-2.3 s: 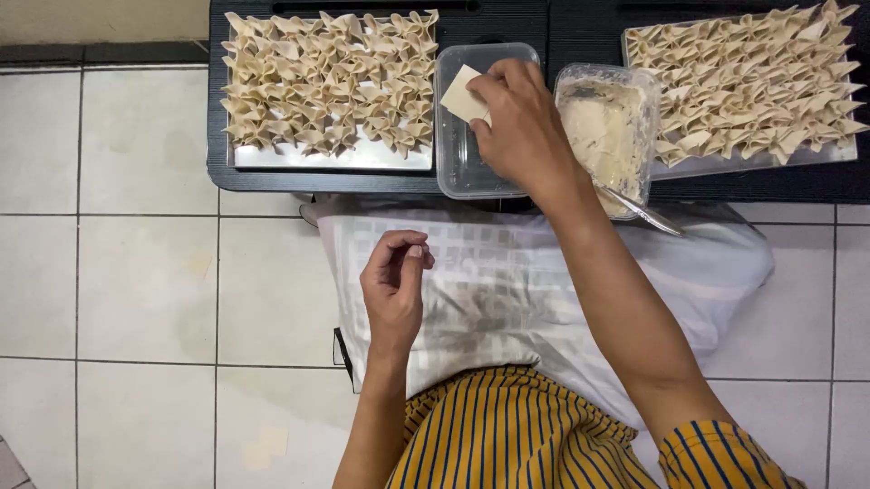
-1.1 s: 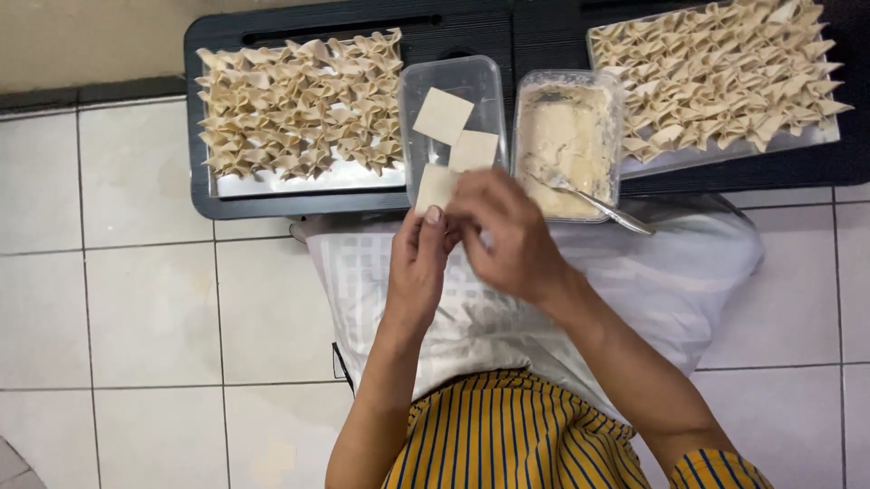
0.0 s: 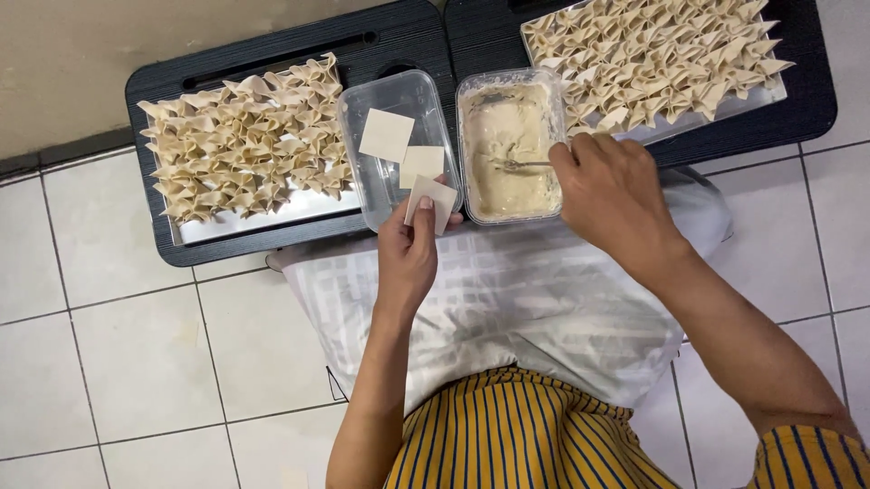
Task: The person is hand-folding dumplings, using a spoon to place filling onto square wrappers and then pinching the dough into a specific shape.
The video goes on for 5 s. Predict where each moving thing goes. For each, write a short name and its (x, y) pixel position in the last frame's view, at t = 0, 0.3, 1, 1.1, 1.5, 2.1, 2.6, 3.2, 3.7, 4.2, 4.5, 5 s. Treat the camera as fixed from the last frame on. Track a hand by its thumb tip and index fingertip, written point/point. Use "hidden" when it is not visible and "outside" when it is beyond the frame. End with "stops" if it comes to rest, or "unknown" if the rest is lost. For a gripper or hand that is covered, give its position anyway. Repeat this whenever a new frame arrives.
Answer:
square dumpling wrapper: (431, 204) (430, 203) (434, 206) (435, 207) (443, 206) (446, 203) (444, 203) (451, 201) (456, 206) (449, 205) stops
metal spoon: (541, 164) (543, 159) (542, 161) (542, 162) (546, 155) (551, 152) (547, 147) (559, 146) (517, 201) (522, 197) (521, 204) (527, 199)
left hand: (425, 198)/(446, 176) (424, 200)/(445, 177) (430, 197)/(453, 191) (429, 200)/(452, 206) (436, 204)/(452, 218) (439, 198)/(454, 219) (435, 200)/(451, 213) (436, 204)/(449, 232) (435, 206)/(461, 242) (431, 207)/(455, 244) (428, 212)/(452, 238) (435, 218)/(462, 227)
right hand: (573, 164)/(567, 164) (567, 149)/(556, 159) (562, 151)/(579, 157) (560, 146)/(580, 158) (569, 148)/(585, 151) (573, 159)/(585, 152) (567, 148)/(571, 160) (596, 154)/(592, 144) (560, 196)/(539, 203) (564, 189)/(545, 186) (583, 194)/(558, 187) (599, 192)/(557, 185)

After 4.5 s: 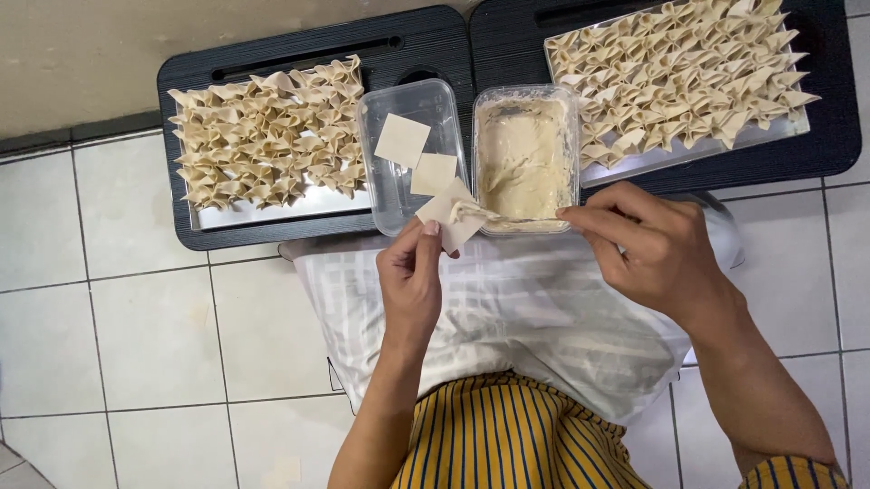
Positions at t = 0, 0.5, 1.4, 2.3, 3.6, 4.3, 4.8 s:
metal spoon: (530, 220) (537, 216) (539, 215) (540, 220) (532, 230) (546, 210) (549, 214)
left hand: (434, 226)/(456, 253) (441, 232)/(468, 242) (436, 235)/(465, 230) (432, 241)/(459, 262) (437, 244)/(458, 228) (434, 237)/(467, 228) (437, 233)/(459, 252)
right hand: (594, 219)/(568, 210) (610, 218)/(567, 209) (615, 230)/(567, 212) (619, 233)/(565, 216) (621, 245)/(562, 222) (630, 224)/(580, 200) (632, 231)/(586, 207)

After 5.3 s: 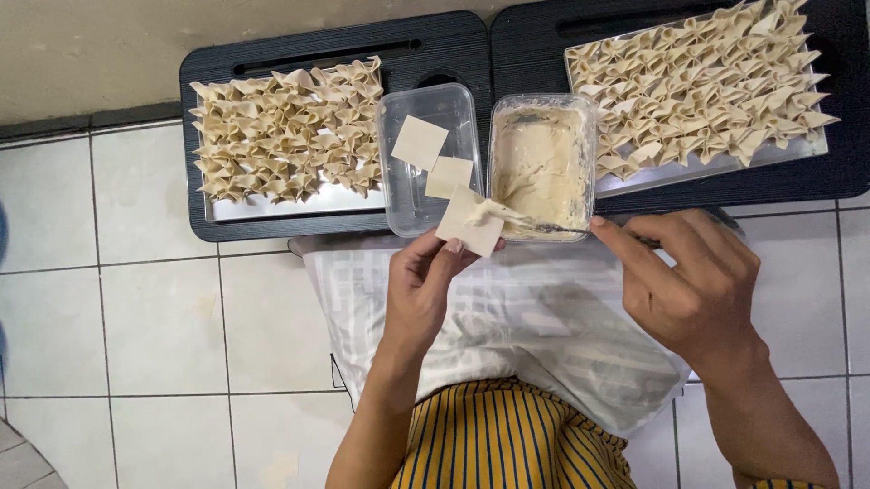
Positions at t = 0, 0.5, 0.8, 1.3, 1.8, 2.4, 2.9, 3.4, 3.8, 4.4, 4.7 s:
left hand: (458, 244)/(479, 224) (450, 239)/(472, 250) (448, 241)/(475, 248) (457, 242)/(482, 230) (456, 243)/(477, 226) (451, 232)/(478, 227) (442, 241)/(465, 255) (446, 241)/(465, 248) (454, 245)/(469, 227) (449, 236)/(465, 254) (449, 234)/(475, 235)
right hand: (638, 236)/(601, 225) (639, 258)/(588, 234) (652, 241)/(598, 224) (650, 250)/(608, 223) (647, 245)/(604, 227) (642, 264)/(587, 236) (651, 249)/(594, 228) (643, 251)/(601, 221) (647, 250)/(598, 225) (640, 249)/(594, 225) (643, 262)/(588, 236)

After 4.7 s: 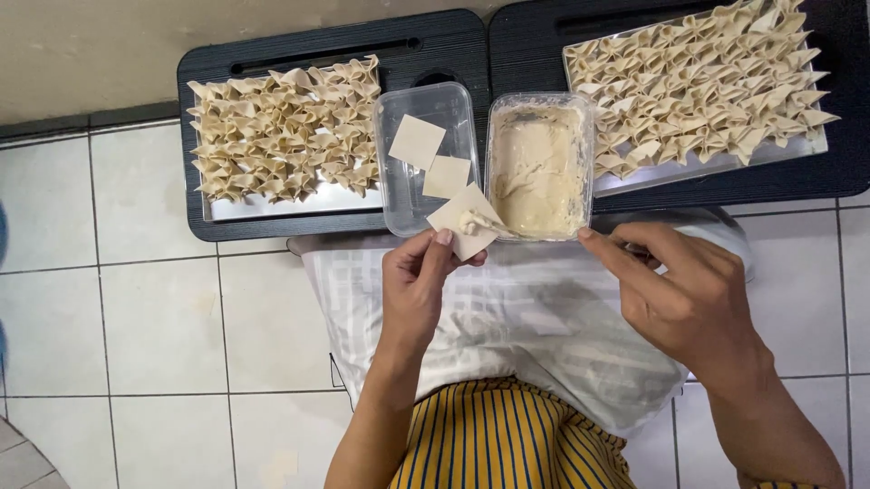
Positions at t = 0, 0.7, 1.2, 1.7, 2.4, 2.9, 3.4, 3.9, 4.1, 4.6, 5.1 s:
left hand: (448, 234)/(474, 235) (435, 235)/(463, 236) (455, 243)/(469, 228) (441, 238)/(465, 232) (447, 243)/(468, 235) (439, 240)/(467, 228) (448, 235)/(464, 263) (441, 240)/(454, 269) (440, 243)/(459, 269) (450, 249)/(481, 238) (442, 240)/(467, 249)
right hand: (642, 262)/(588, 236) (649, 250)/(596, 226) (654, 250)/(608, 225) (660, 250)/(608, 223) (645, 251)/(597, 236) (651, 245)/(602, 228) (652, 241)/(610, 225) (659, 246)/(606, 220) (651, 242)/(609, 217) (639, 237)/(611, 230) (641, 244)/(599, 233)

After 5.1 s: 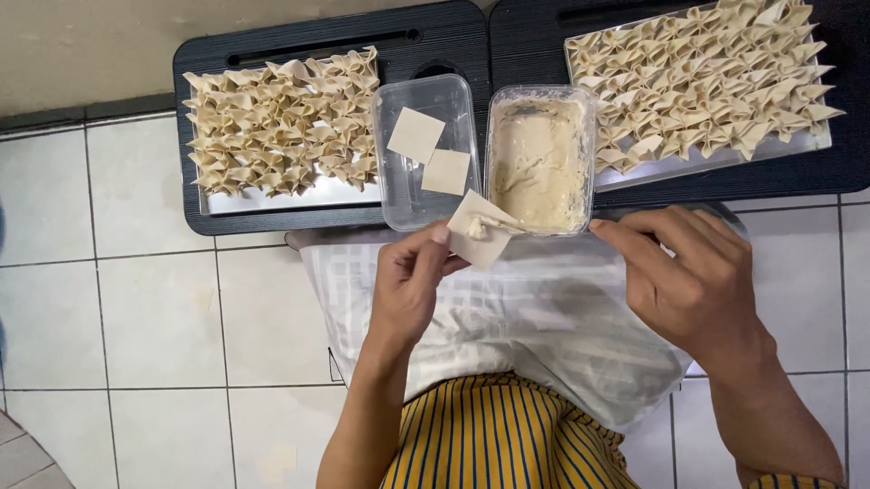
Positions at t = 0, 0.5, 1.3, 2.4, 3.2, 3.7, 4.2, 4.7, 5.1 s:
square dumpling wrapper: (478, 228) (465, 228) (453, 217) (463, 234) (477, 239) (481, 241) (479, 242) (490, 244) (494, 244)
metal spoon: (561, 232) (566, 229) (567, 229) (562, 204) (590, 228) stops
left hand: (442, 235)/(467, 244) (433, 236)/(457, 219) (422, 222)/(447, 213) (436, 230)/(467, 229) (457, 235)/(486, 238) (495, 254)/(499, 251) (493, 246)/(500, 257) (498, 247)/(505, 260) (497, 259)/(503, 240)
right hand: (642, 240)/(601, 228) (659, 241)/(605, 223) (656, 233)/(618, 221) (577, 220)/(565, 192) (498, 248)/(507, 245) (501, 238)/(506, 240) (504, 231)/(502, 236) (501, 238)/(498, 226) (509, 234)/(509, 227)

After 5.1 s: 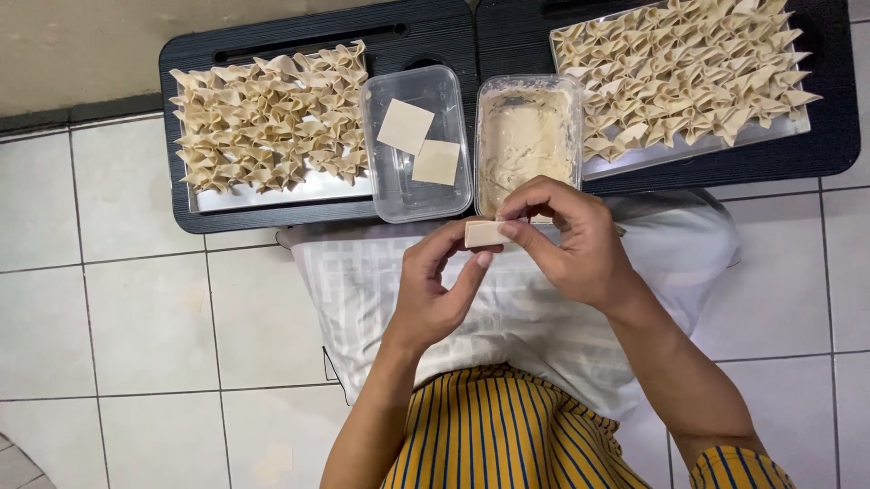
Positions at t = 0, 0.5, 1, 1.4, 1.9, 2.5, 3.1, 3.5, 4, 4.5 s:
square dumpling wrapper: (487, 234) (489, 239) (488, 247) (492, 253) (496, 234) (504, 237) (506, 239) (498, 245) (488, 221) (485, 216)
left hand: (489, 248)/(495, 229) (467, 248)/(484, 230) (490, 253)/(486, 239) (495, 255)/(490, 249) (498, 252)/(497, 241) (480, 241)/(488, 226) (489, 248)/(499, 249) (497, 246)/(481, 240) (490, 230)/(482, 234) (492, 233)/(489, 224)
right hand: (501, 223)/(501, 216) (504, 227)/(505, 216) (505, 241)/(496, 218) (503, 249)/(490, 228) (508, 230)/(500, 207) (511, 224)/(504, 198) (512, 225)/(502, 193) (508, 234)/(497, 200) (507, 214)/(502, 184) (499, 211)/(497, 186)

